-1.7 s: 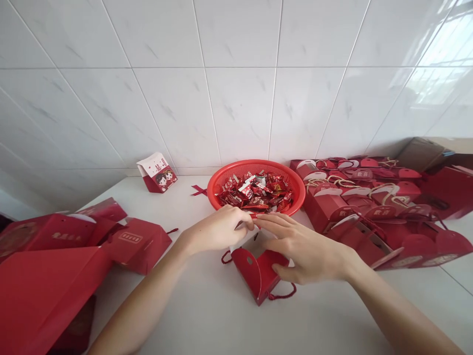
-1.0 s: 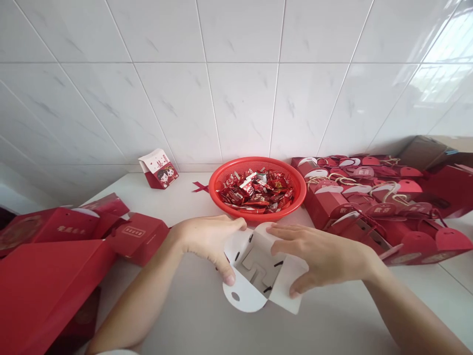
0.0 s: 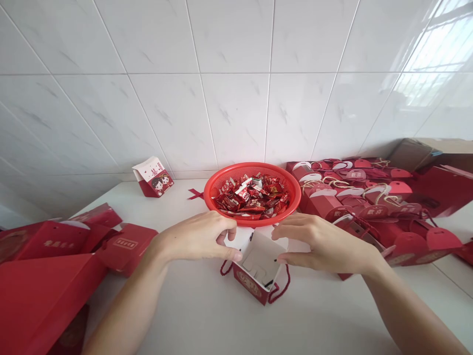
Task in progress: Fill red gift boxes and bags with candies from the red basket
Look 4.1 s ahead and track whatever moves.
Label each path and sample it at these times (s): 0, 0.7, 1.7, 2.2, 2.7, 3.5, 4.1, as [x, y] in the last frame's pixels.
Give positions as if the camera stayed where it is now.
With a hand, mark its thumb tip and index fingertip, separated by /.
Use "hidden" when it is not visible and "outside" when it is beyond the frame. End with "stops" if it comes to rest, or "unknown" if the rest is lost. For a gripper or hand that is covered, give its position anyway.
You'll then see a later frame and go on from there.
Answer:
left hand: [243, 258]/[228, 245] [235, 276]/[227, 249] [250, 219]/[246, 212] [256, 227]/[256, 212] [252, 204]/[252, 196] [250, 179]/[242, 177] [248, 174]/[241, 168]
right hand: [278, 260]/[274, 247] [288, 294]/[274, 260] [265, 200]/[263, 204] [259, 189]/[259, 193] [270, 178]/[270, 179] [272, 175]/[276, 176] [274, 181]/[274, 176]

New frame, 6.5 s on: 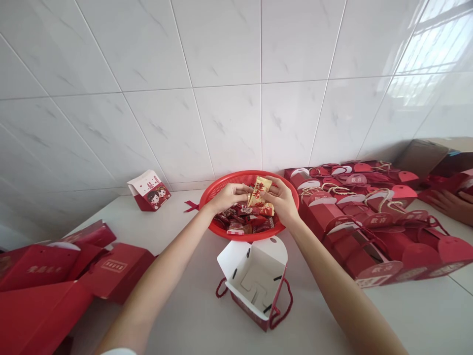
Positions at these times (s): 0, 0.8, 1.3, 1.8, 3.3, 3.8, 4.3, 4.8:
yellow snack packet with wrapped candies: [259, 192] [259, 189] [274, 185] [276, 186] [278, 186] [268, 190] [277, 188] [281, 187]
left hand: [254, 198]/[255, 194] [254, 202]/[256, 190] [257, 210]/[259, 202] [253, 221]/[264, 199] [257, 195]/[252, 193] [261, 204]/[253, 200] [243, 202]/[246, 199] [255, 206]/[257, 205]
right hand: [259, 191]/[263, 179] [255, 188]/[253, 187] [273, 182]/[272, 181] [275, 183]/[276, 183] [275, 184]/[275, 181] [263, 188]/[264, 184] [273, 183]/[274, 180] [278, 183]/[279, 181]

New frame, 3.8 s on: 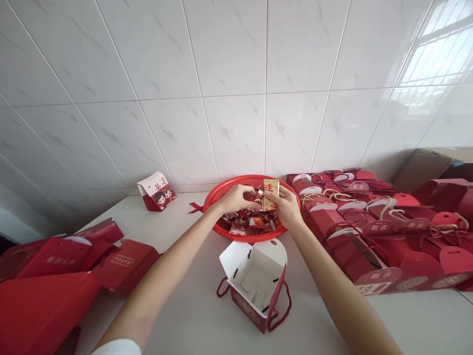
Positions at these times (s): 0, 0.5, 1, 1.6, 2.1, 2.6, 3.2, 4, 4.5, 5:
yellow snack packet with wrapped candies: [271, 194] [279, 192] [283, 192] [283, 192] [275, 192] [275, 192] [282, 190] [283, 190] [283, 189] [277, 190]
left hand: [264, 207]/[256, 203] [246, 205]/[249, 202] [258, 210]/[260, 209] [262, 217]/[261, 213] [264, 197]/[260, 184] [269, 195]/[266, 189] [258, 213]/[262, 210] [258, 219]/[260, 220] [263, 195]/[264, 198] unknown
right hand: [265, 192]/[266, 189] [275, 188]/[277, 185] [280, 188]/[281, 186] [281, 188]/[283, 187] [272, 187]/[272, 183] [268, 190]/[271, 185] [275, 187]/[280, 185] [275, 187]/[279, 184] [275, 187]/[279, 185] [270, 189]/[274, 184]

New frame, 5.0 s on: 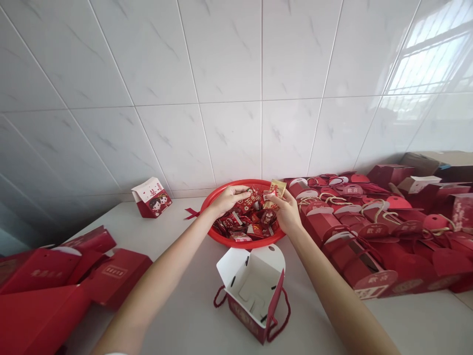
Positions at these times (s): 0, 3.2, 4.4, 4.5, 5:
red gift box with cord handles: [252, 296] [260, 298] [264, 296] stops
yellow snack packet with wrapped candies: [274, 194] [257, 283] [259, 283] [259, 283] [265, 297]
right hand: [267, 194]/[271, 189] [272, 262]/[270, 278] [299, 280]/[286, 279] [299, 280]/[285, 279] [296, 281]/[289, 275]

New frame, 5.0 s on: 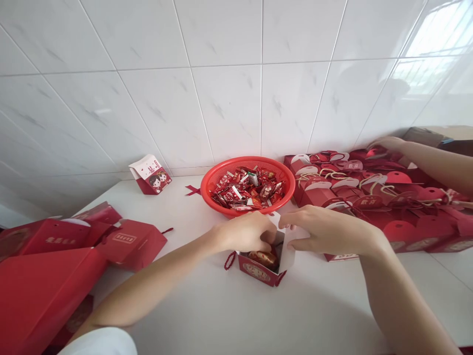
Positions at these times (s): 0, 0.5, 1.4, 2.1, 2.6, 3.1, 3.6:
red gift box with cord handles: [262, 256] [261, 256] [276, 270] [285, 271] [276, 261] [270, 257] [267, 259]
yellow snack packet with wrapped candies: [262, 255] [268, 244] [268, 266] hidden hidden hidden hidden
left hand: [269, 250]/[264, 252] [266, 250]/[263, 253] [244, 257]/[241, 258] [304, 287]/[294, 272] [273, 262]/[267, 246] [268, 258]/[262, 250] [266, 256]/[264, 247]
right hand: [291, 241]/[285, 237] [291, 241]/[285, 240] [280, 253]/[281, 255] [292, 244]/[294, 222] [290, 251]/[281, 250] [291, 245]/[283, 245] [272, 231]/[276, 236]

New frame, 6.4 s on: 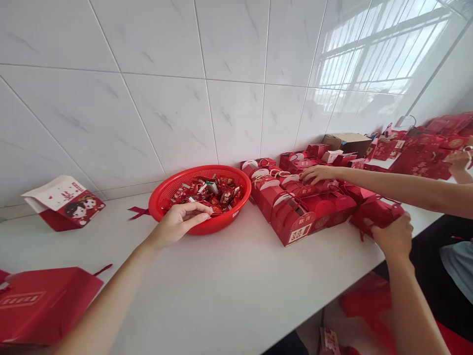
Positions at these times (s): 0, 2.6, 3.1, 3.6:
left hand: [211, 215]/[212, 214] [244, 225]/[242, 217] [244, 228]/[244, 222] [251, 230]/[254, 228]

